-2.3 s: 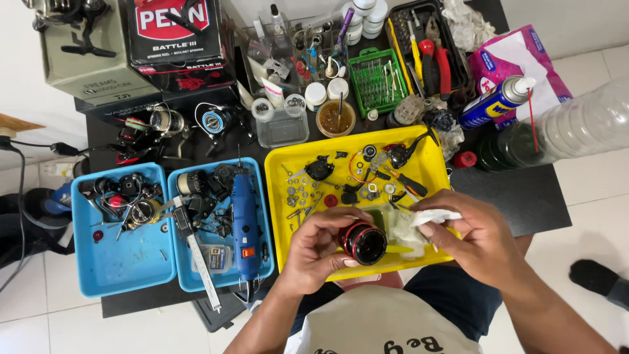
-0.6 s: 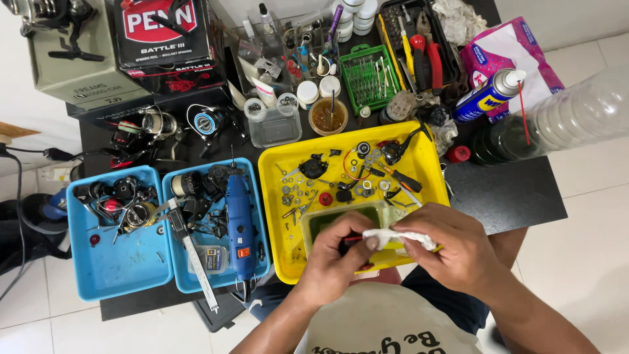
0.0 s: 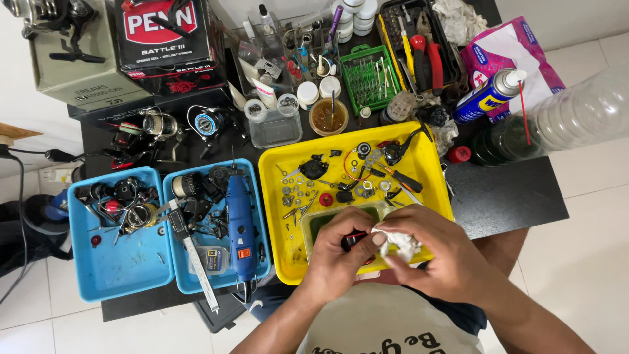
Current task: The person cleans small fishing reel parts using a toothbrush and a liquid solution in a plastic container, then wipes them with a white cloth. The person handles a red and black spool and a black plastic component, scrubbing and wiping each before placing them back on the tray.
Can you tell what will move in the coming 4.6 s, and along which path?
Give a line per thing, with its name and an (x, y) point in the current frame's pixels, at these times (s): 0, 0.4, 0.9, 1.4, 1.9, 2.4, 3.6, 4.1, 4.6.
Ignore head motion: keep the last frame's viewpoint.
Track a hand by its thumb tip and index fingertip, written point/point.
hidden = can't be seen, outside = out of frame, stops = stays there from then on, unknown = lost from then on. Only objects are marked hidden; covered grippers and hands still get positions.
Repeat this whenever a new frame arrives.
red and black reel spool: (356, 243) (355, 244) (352, 243) (361, 221) (351, 224) (352, 226) (355, 234) (358, 232) (360, 248)
small crumpled white tissue: (398, 242) (397, 238) (397, 237) (384, 240) (381, 234) (370, 230) (391, 241) (373, 240) (374, 252)
left hand: (382, 236)/(376, 239) (379, 237)/(371, 243) (379, 240)/(374, 237) (344, 211)/(354, 200) (341, 221)/(346, 206) (337, 219)/(346, 208) (346, 220)/(353, 208) (358, 239)/(353, 219) (362, 265)/(363, 234)
right hand: (383, 254)/(379, 229) (393, 242)/(384, 224) (386, 243)/(381, 230) (370, 228)/(373, 225) (361, 235)/(363, 229) (363, 224)/(365, 222) (365, 236)/(364, 238) (368, 234)/(366, 230) (373, 251)/(365, 242)

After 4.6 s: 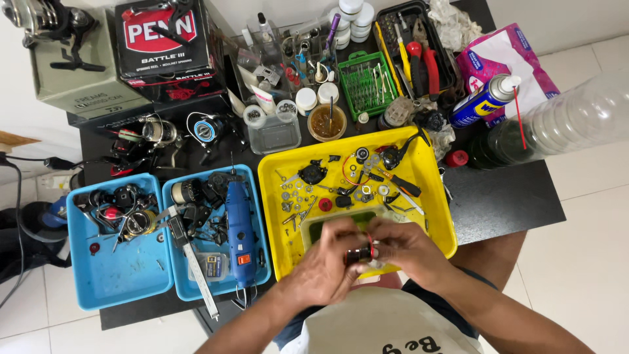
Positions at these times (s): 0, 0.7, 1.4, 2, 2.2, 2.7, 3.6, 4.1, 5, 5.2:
red and black reel spool: (360, 252) (360, 281) (349, 253) (359, 263) (360, 260) (359, 261) (370, 273) (371, 274) (363, 247) (370, 237)
small crumpled white tissue: (374, 256) (418, 219) (456, 188) (439, 224) (439, 237) (426, 205) (419, 204) (416, 201) stops
left hand: (362, 268)/(363, 238) (364, 265)/(360, 279) (348, 215)/(369, 240) (356, 218)/(381, 253) (354, 217)/(379, 252) (352, 214)/(380, 252) (351, 216)/(389, 255) (351, 218)/(390, 256) (344, 196)/(377, 234) (347, 202)/(374, 216)
right hand: (373, 254)/(365, 246) (375, 306)/(384, 293) (460, 186)/(464, 174) (443, 217)/(435, 206) (446, 231)/(430, 214) (429, 210)/(426, 197) (420, 207)/(420, 195) (419, 208)/(417, 194) (418, 207)/(414, 197) (414, 208)/(410, 197)

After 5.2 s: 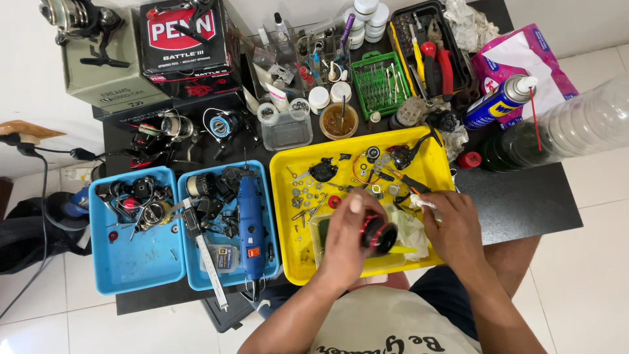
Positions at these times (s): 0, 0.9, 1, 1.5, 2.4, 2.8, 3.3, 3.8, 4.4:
red and black reel spool: (377, 234) (386, 223) (386, 223) (373, 223) (396, 235) (398, 241) (396, 249) (392, 250) (389, 250)
left hand: (356, 198)/(382, 214) (381, 244)/(366, 211) (380, 245)/(364, 211) (366, 230)/(361, 209) (403, 250)/(392, 215) (395, 253)/(394, 222) (395, 261)/(390, 237) (393, 262)/(383, 238) (392, 267)/(374, 233)
right hand: (424, 209)/(420, 198) (401, 247)/(402, 201) (402, 248)/(401, 200) (385, 244)/(388, 208) (409, 243)/(396, 204) (417, 246)/(397, 211) (416, 254)/(402, 217) (415, 253)/(398, 217) (413, 263)/(402, 224)

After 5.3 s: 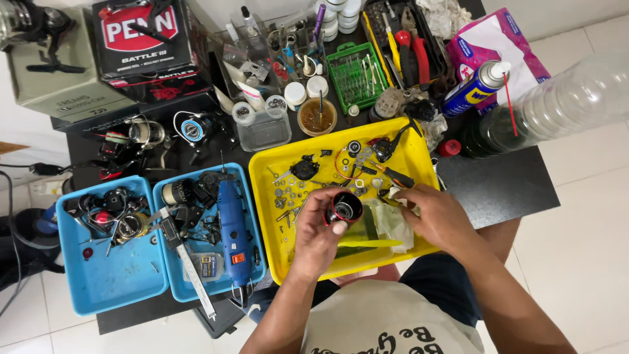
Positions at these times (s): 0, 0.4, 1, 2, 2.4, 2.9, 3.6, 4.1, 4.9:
red and black reel spool: (344, 208) (348, 209) (351, 206) (374, 230) (369, 228) (368, 236) (370, 237) (374, 228) (361, 249)
green-stained white cloth: (395, 226) (395, 226) (396, 233) (419, 224) (415, 235) (407, 228) (415, 232) hidden hidden
left hand: (339, 225)/(337, 192) (338, 221)/(347, 190) (343, 213)/(352, 187) (382, 228)/(384, 212) (395, 223)/(393, 214) (389, 229)/(389, 227) (381, 223)/(386, 220) (366, 208)/(387, 211) (364, 214)/(380, 232)
right hand: (400, 209)/(396, 195) (392, 220)/(388, 212) (402, 232)/(391, 222) (427, 212)/(431, 212) (401, 233)/(404, 218) (412, 224)/(402, 219) (397, 229)/(392, 218) (386, 222)/(382, 223) (366, 244)/(382, 241)

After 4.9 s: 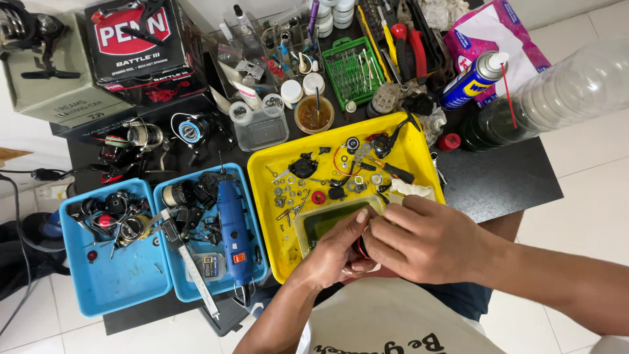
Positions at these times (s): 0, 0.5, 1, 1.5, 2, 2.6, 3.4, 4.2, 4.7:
red and black reel spool: (362, 247) (363, 241) (362, 230) (361, 229) (358, 227) (335, 227) (338, 220) (334, 219) (339, 225)
green-stained white cloth: hidden hidden hidden hidden hidden (370, 258) (369, 199) (361, 254) (372, 203)
left hand: (364, 212)/(381, 229) (358, 206)/(377, 223) (353, 207)/(370, 221) (351, 219)/(365, 218) (343, 220)/(354, 213) (342, 233)/(331, 216) (338, 232)/(339, 201) (347, 235)/(331, 208) (336, 229)/(349, 211)
right hand: (365, 243)/(381, 239) (376, 239)/(373, 236) (377, 247)/(364, 219) (373, 244)/(359, 230) (377, 239)/(356, 225) (360, 235)/(345, 222) (366, 232)/(352, 216) (357, 236)/(344, 236) (366, 243)/(341, 226)

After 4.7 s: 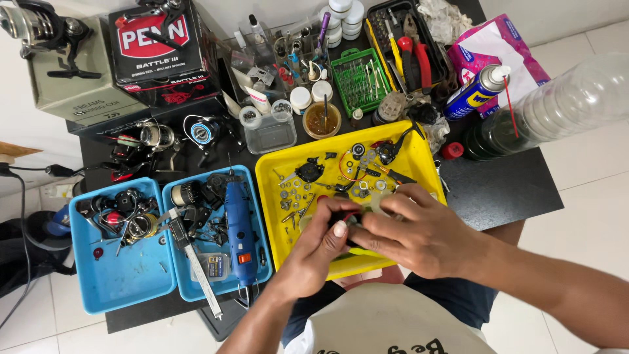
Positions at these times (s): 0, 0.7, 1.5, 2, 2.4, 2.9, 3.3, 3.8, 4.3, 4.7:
red and black reel spool: (346, 224) (345, 269) (337, 204) (333, 220) (365, 238) (361, 238) (358, 239) (341, 228) (345, 233) (347, 232)
green-stained white cloth: (378, 204) (366, 231) (357, 246) (404, 204) (419, 216) (415, 217) (415, 219) (432, 224) (421, 244) (412, 247)
left hand: (344, 227)/(356, 212) (362, 247)/(359, 262) (351, 214)/(330, 192) (304, 204)/(327, 188) (343, 219)/(364, 207) (336, 223)/(358, 204) (334, 220)/(360, 204) (319, 209)/(338, 200) (323, 218)/(342, 204) (327, 215)/(344, 206)
right hand: (373, 242)/(348, 225) (367, 273)/(375, 262) (355, 224)/(335, 218) (421, 204)/(403, 190) (413, 212)/(401, 201) (407, 214)/(402, 202) (404, 215)/(399, 202) (436, 206)/(422, 196) (417, 226)/(401, 217) (411, 224)/(397, 217)

